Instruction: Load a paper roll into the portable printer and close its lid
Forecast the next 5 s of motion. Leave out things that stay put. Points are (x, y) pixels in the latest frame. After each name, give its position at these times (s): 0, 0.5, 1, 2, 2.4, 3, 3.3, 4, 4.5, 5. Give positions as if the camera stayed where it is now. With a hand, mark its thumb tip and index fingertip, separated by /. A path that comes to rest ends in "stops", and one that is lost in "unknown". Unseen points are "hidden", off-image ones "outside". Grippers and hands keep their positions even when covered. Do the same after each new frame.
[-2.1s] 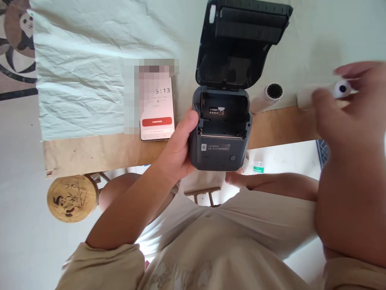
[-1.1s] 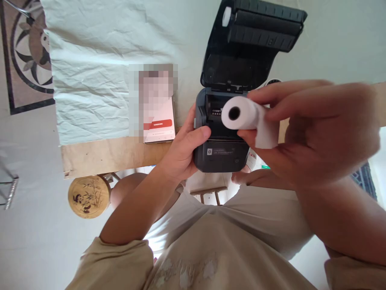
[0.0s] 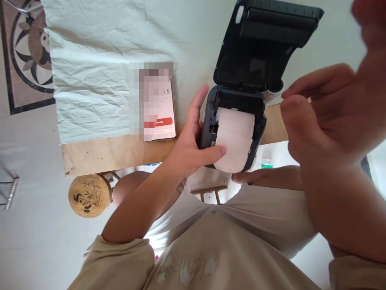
dark portable label printer: (234, 121) (231, 122) (234, 122) (236, 124) (234, 127) (234, 126) (234, 126) (237, 124) (222, 118) (224, 121)
white paper roll with narrow core: (235, 127) (232, 150) (224, 160) (228, 160) (229, 160) (229, 159) (230, 159) (230, 160) (223, 151) (221, 148)
smartphone in clear case: (157, 105) (157, 105) (157, 105) (157, 105) (156, 105) (166, 102) (166, 103) (148, 97) stops
left hand: (236, 138)/(206, 86) (219, 160)/(206, 88) (213, 133)/(222, 113) (224, 139)/(223, 105) (145, 67)/(139, 67) (180, 116)/(156, 62) (180, 112)/(158, 64) (201, 101)/(217, 93) (187, 99)/(219, 94) (191, 102)/(211, 112)
right hand: (279, 101)/(338, 19) (244, 134)/(249, 120) (235, 149)/(259, 74) (234, 145)/(250, 85) (229, 147)/(245, 92) (228, 147)/(244, 91) (227, 147)/(244, 92) (231, 149)/(247, 92) (235, 137)/(254, 80) (236, 139)/(249, 91)

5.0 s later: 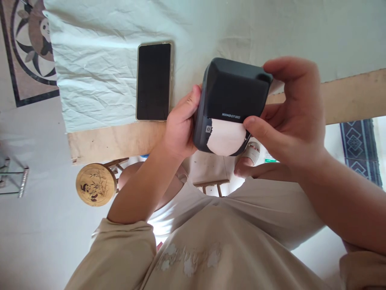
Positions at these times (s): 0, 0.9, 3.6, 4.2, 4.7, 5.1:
white paper roll with narrow core: (227, 135) (233, 111) (320, 54) stops
white paper roll with wide black core: (289, 59) (289, 59) (245, 85) (226, 110) (233, 114) (224, 138)
left hand: (197, 85)/(218, 95) (206, 87)/(226, 90) (214, 95)/(221, 81) (218, 102)/(216, 78) (227, 119)/(219, 76) (208, 95)/(213, 74)

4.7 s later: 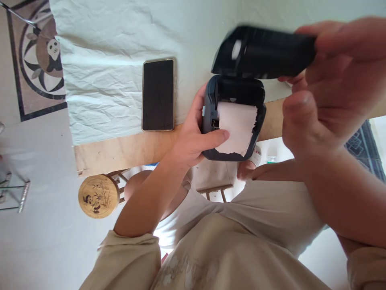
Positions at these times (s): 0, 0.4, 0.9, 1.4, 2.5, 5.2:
white paper roll with narrow core: (314, 69) (314, 69) (314, 69) (314, 69) hidden (252, 105)
white paper roll with wide black core: (237, 122) (230, 145) (230, 147) (232, 136) (244, 121) hidden
left hand: (233, 128)/(221, 88) (215, 108)/(217, 88) (226, 113)/(225, 96) (201, 94)/(227, 97) (228, 107)/(237, 101) (224, 102)/(230, 94)
right hand: (283, 101)/(295, 32) (248, 129)/(256, 78) (242, 127)/(245, 76) (251, 123)/(254, 63) (289, 92)/(297, 85) (249, 121)/(266, 102)

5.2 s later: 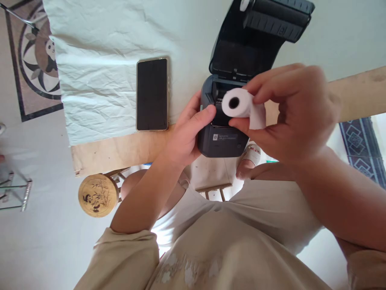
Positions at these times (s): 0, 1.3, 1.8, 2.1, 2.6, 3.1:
white paper roll with narrow core: (241, 105) (230, 123) (227, 135) (227, 142) (222, 153) (228, 153)
left hand: (214, 102)/(221, 94) (225, 130)/(207, 76) (220, 135)/(201, 73) (217, 121)/(204, 73) (216, 119)/(220, 103) (208, 112)/(219, 100)
right hand: (240, 121)/(256, 102) (278, 93)/(288, 52) (249, 125)/(243, 107) (248, 127)/(241, 113) (234, 138)/(239, 88) (239, 139)/(239, 93)

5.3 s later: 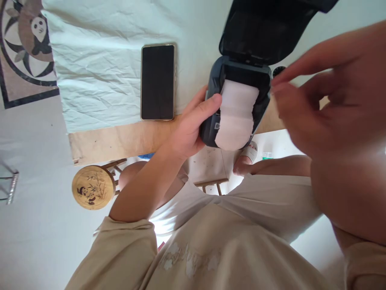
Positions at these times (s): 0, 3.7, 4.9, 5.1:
dark portable label printer: (239, 98) (236, 99) (238, 102) (245, 110)
white paper roll with narrow core: (239, 102) (304, 63) stops
white paper roll with wide black core: (278, 74) (235, 124) (228, 135) (232, 144)
left hand: (220, 94)/(232, 91) (231, 112)/(221, 78) (227, 96)/(226, 100) (239, 111)/(238, 97)
right hand: (266, 100)/(262, 82) (379, 48)/(315, 29) (241, 118)/(255, 60) (290, 143)/(294, 112)

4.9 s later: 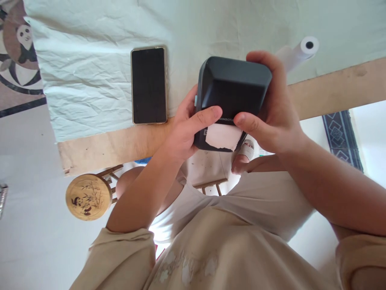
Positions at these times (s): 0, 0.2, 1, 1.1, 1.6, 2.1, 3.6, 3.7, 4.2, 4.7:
dark portable label printer: (231, 101) (238, 110) (231, 103) (232, 104) (230, 104) (229, 101) (229, 100) (232, 100) (229, 94) hidden
white paper roll with wide black core: (223, 135) (228, 145) (226, 137) (226, 137) (226, 137) (225, 136) (225, 131) (227, 132) (224, 128) hidden
left hand: (220, 96)/(219, 100) (233, 111)/(231, 97) (227, 97)/(222, 95) (227, 95)/(223, 94) (226, 98)/(220, 99) (226, 95)/(221, 97) (220, 93)/(221, 93) (221, 93)/(223, 94) (217, 94)/(235, 88) unknown
right hand: (235, 118)/(246, 59) (286, 140)/(287, 109) (286, 184)/(289, 180) (286, 191)/(289, 187) (270, 246)/(270, 250) (313, 179)/(308, 153) unknown

